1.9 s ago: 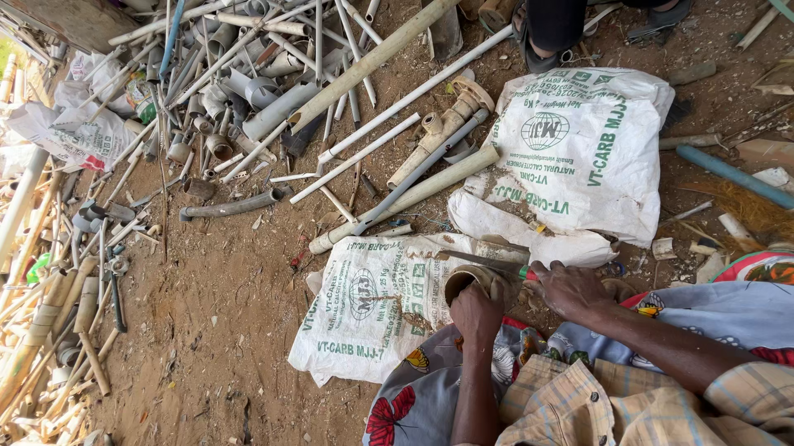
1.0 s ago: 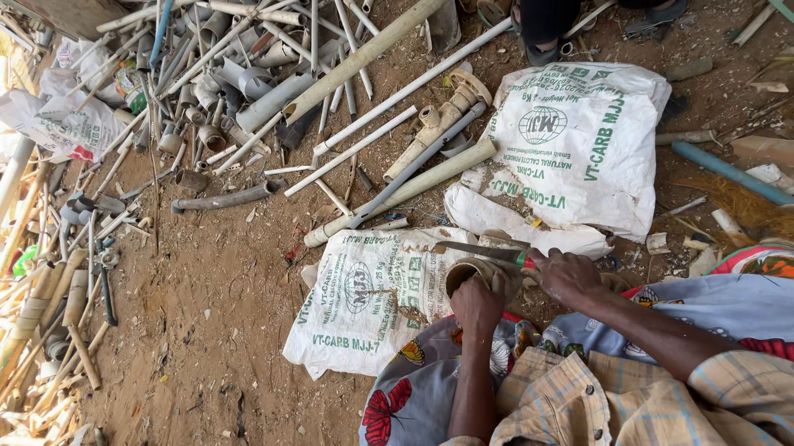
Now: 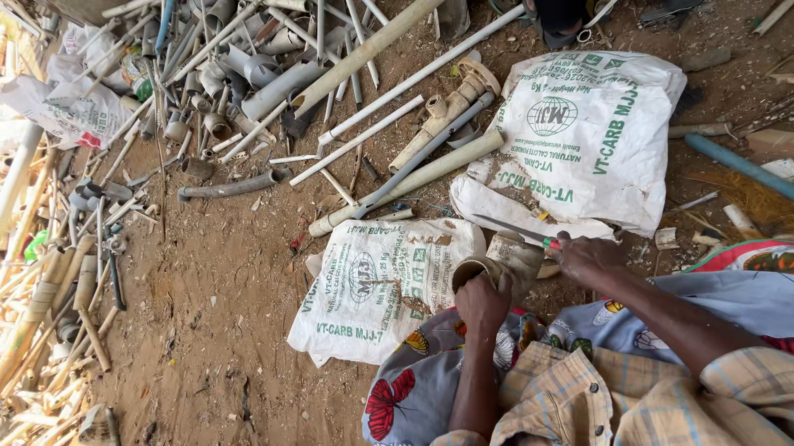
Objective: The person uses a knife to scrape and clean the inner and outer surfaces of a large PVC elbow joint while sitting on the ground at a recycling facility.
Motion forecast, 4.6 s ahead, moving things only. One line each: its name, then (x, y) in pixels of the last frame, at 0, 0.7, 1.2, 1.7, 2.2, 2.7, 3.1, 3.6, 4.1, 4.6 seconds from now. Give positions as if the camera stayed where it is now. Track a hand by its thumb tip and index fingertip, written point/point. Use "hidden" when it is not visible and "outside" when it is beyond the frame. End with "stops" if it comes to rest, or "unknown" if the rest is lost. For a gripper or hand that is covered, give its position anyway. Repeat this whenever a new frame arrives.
large white PVC elbow joint: (502, 264) (495, 245) (497, 241) (495, 244) (497, 242) (498, 250) (499, 252) (498, 235) (482, 237) (482, 236)
green-handled knife: (527, 234) (506, 235) (554, 242) (548, 233) (521, 224) (531, 235) (512, 239) (502, 243) (527, 265) (496, 246)
left hand: (508, 272)/(491, 290) (482, 252)/(477, 266) (504, 268)/(490, 278) (499, 259)/(489, 271) (504, 262)/(490, 276) (505, 269)/(492, 274) (502, 261)/(489, 277) (479, 252)/(480, 263) (458, 257)/(461, 267) (462, 257)/(462, 266)
right hand: (552, 256)/(570, 242) (536, 258)/(550, 245) (556, 254)/(575, 252) (560, 249)/(568, 249) (558, 256)/(559, 246) (560, 259)/(558, 248) (549, 261)/(568, 258) (534, 274)/(552, 266) stops

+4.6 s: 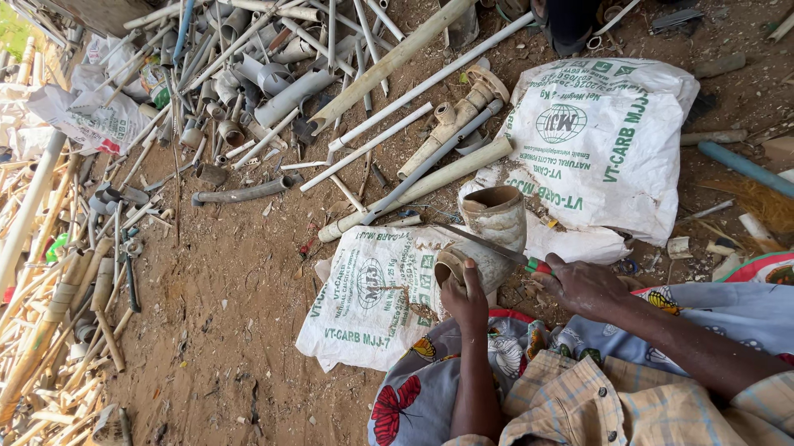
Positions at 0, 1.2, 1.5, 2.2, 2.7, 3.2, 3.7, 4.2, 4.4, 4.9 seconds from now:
large white PVC elbow joint: (488, 242) (537, 281) (537, 283) (539, 282) (531, 288) (536, 282) (492, 221) (490, 226) (488, 232) (488, 248)
green-handled knife: (502, 251) (539, 303) (558, 315) (536, 306) (558, 305) (546, 273) (550, 246) (507, 258) (506, 263) (514, 251)
left hand: (468, 263)/(469, 272) (516, 301)/(522, 302) (495, 286)/(524, 290) (484, 288)/(523, 294) (520, 300)/(516, 298) (525, 290)/(521, 292) (462, 262)/(480, 241) (458, 269)/(472, 251) (455, 266)/(469, 247) (450, 279)/(468, 258)
right hand: (541, 280)/(557, 269) (562, 324)/(576, 317) (568, 329)/(584, 323) (560, 327)/(577, 338) (574, 325)/(589, 313) (564, 293)/(571, 282) (553, 265)/(559, 239) (545, 279)/(559, 254) (545, 291)/(556, 270) (549, 291)/(561, 272)

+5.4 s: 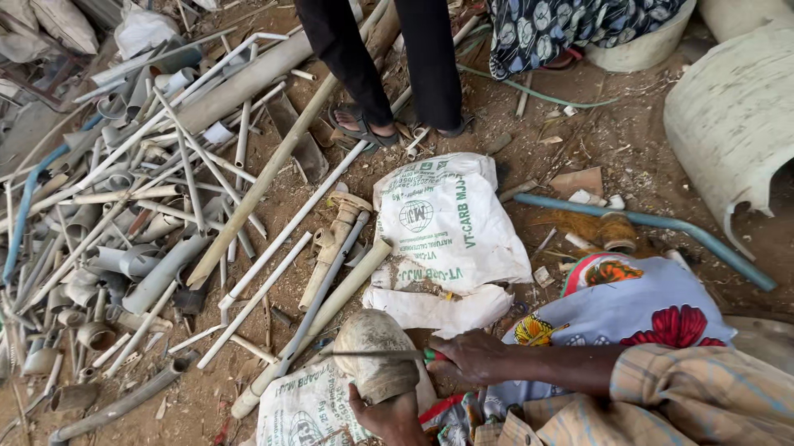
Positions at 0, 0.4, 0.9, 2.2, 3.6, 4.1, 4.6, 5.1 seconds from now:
large white PVC elbow joint: (376, 353) (374, 353) (371, 354) (351, 355) (370, 351) (354, 355) (382, 350) (361, 352)
green-handled knife: (395, 354) (405, 351) (397, 341) (396, 398) (393, 387) (408, 391) (407, 314) (387, 368)
left hand: (350, 388)/(362, 359) (350, 385)/(360, 360) (348, 387)/(358, 360) (328, 407)/(340, 367) (334, 402)/(354, 373) (322, 408)/(341, 375) (346, 393)/(361, 362) (336, 405)/(348, 375)
right hand: (431, 369)/(440, 356) (432, 369)/(438, 349) (426, 363)/(433, 345) (438, 407)/(433, 379) (434, 399)/(435, 375) (447, 395)/(439, 373) (426, 328)/(441, 319) (428, 384)/(433, 361)

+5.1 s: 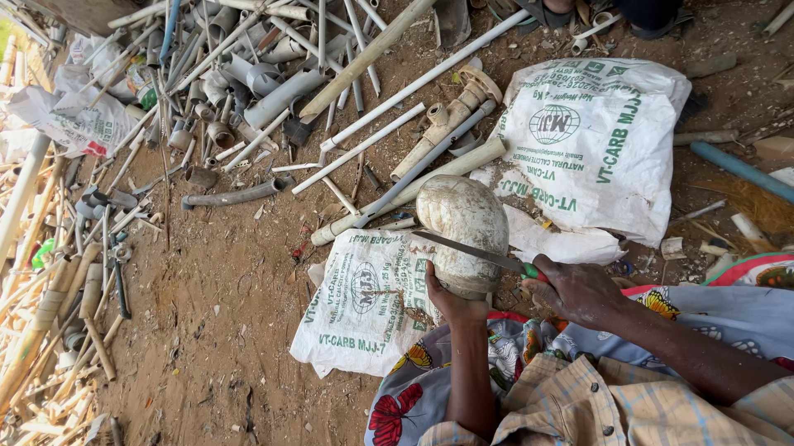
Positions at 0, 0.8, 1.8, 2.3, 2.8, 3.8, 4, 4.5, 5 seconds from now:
large white PVC elbow joint: (466, 232) (479, 231) (482, 222) (483, 224) (474, 218) (464, 222) (457, 219) (460, 218) (481, 210)
green-handled knife: (490, 256) (499, 243) (532, 197) (514, 193) (496, 227) (512, 202) (498, 233) (496, 237) (509, 210)
left hand: (429, 268)/(446, 248) (434, 264)/(453, 243) (425, 257)/(438, 240) (423, 252)/(441, 236) (427, 247)/(445, 235) (416, 257)/(438, 231) (413, 258)/(434, 233) (416, 255)/(434, 233) (430, 244)/(448, 226)
right hand: (530, 287)/(541, 268) (540, 268)/(548, 259) (550, 231)/(559, 224) (546, 231)/(555, 219) (531, 255)/(541, 238) (542, 239)/(551, 233) (536, 256)/(544, 244) (537, 265)/(543, 252) (549, 244)/(558, 237)

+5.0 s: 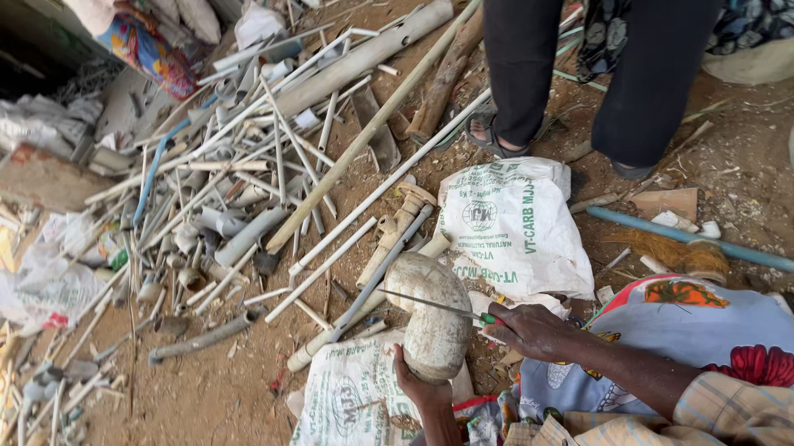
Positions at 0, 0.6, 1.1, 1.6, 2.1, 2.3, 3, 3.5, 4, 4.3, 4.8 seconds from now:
large white PVC elbow joint: (433, 313) (438, 326) (426, 324) (427, 326) (430, 337) (432, 342) (430, 342) (434, 335) stops
green-handled knife: (449, 308) (475, 306) (454, 333) (458, 363) (452, 357) (449, 358) (451, 378) (460, 372) (456, 313) (455, 316) (453, 337)
left hand: (395, 354)/(409, 334) (397, 367)/(413, 344) (392, 370)/(407, 343) (399, 372)/(414, 341) (406, 378)/(420, 348) (406, 381)/(420, 351) (407, 381)/(419, 351) (406, 378)/(420, 349) (406, 371)/(420, 348) stops
right hand: (486, 331)/(495, 323) (490, 326)/(498, 320) (494, 351)/(501, 346) (492, 372)/(493, 354) (489, 379)/(496, 362) (487, 383)/(492, 359) (491, 394)/(486, 365) (500, 383)/(501, 365) (492, 341)/(502, 330) (489, 348)/(498, 335) (491, 354)/(500, 341)

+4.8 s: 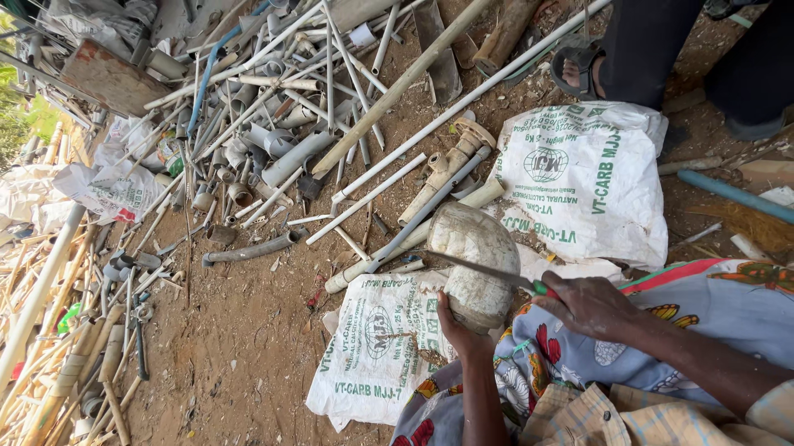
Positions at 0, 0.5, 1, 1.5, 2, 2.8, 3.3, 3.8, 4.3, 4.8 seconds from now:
green-handled knife: (499, 274) (507, 265) (499, 263) (506, 244) (500, 272) (510, 246) (516, 241) (524, 238) (516, 244) (511, 261)
right hand: (539, 297)/(550, 285) (544, 289)/(558, 278) (539, 288)/(549, 276) (546, 282)/(552, 265) (542, 298)/(547, 281) (548, 273)/(559, 264) (553, 273)/(566, 269) (558, 275)/(570, 264) (551, 279)/(562, 262) (552, 288)/(563, 277)

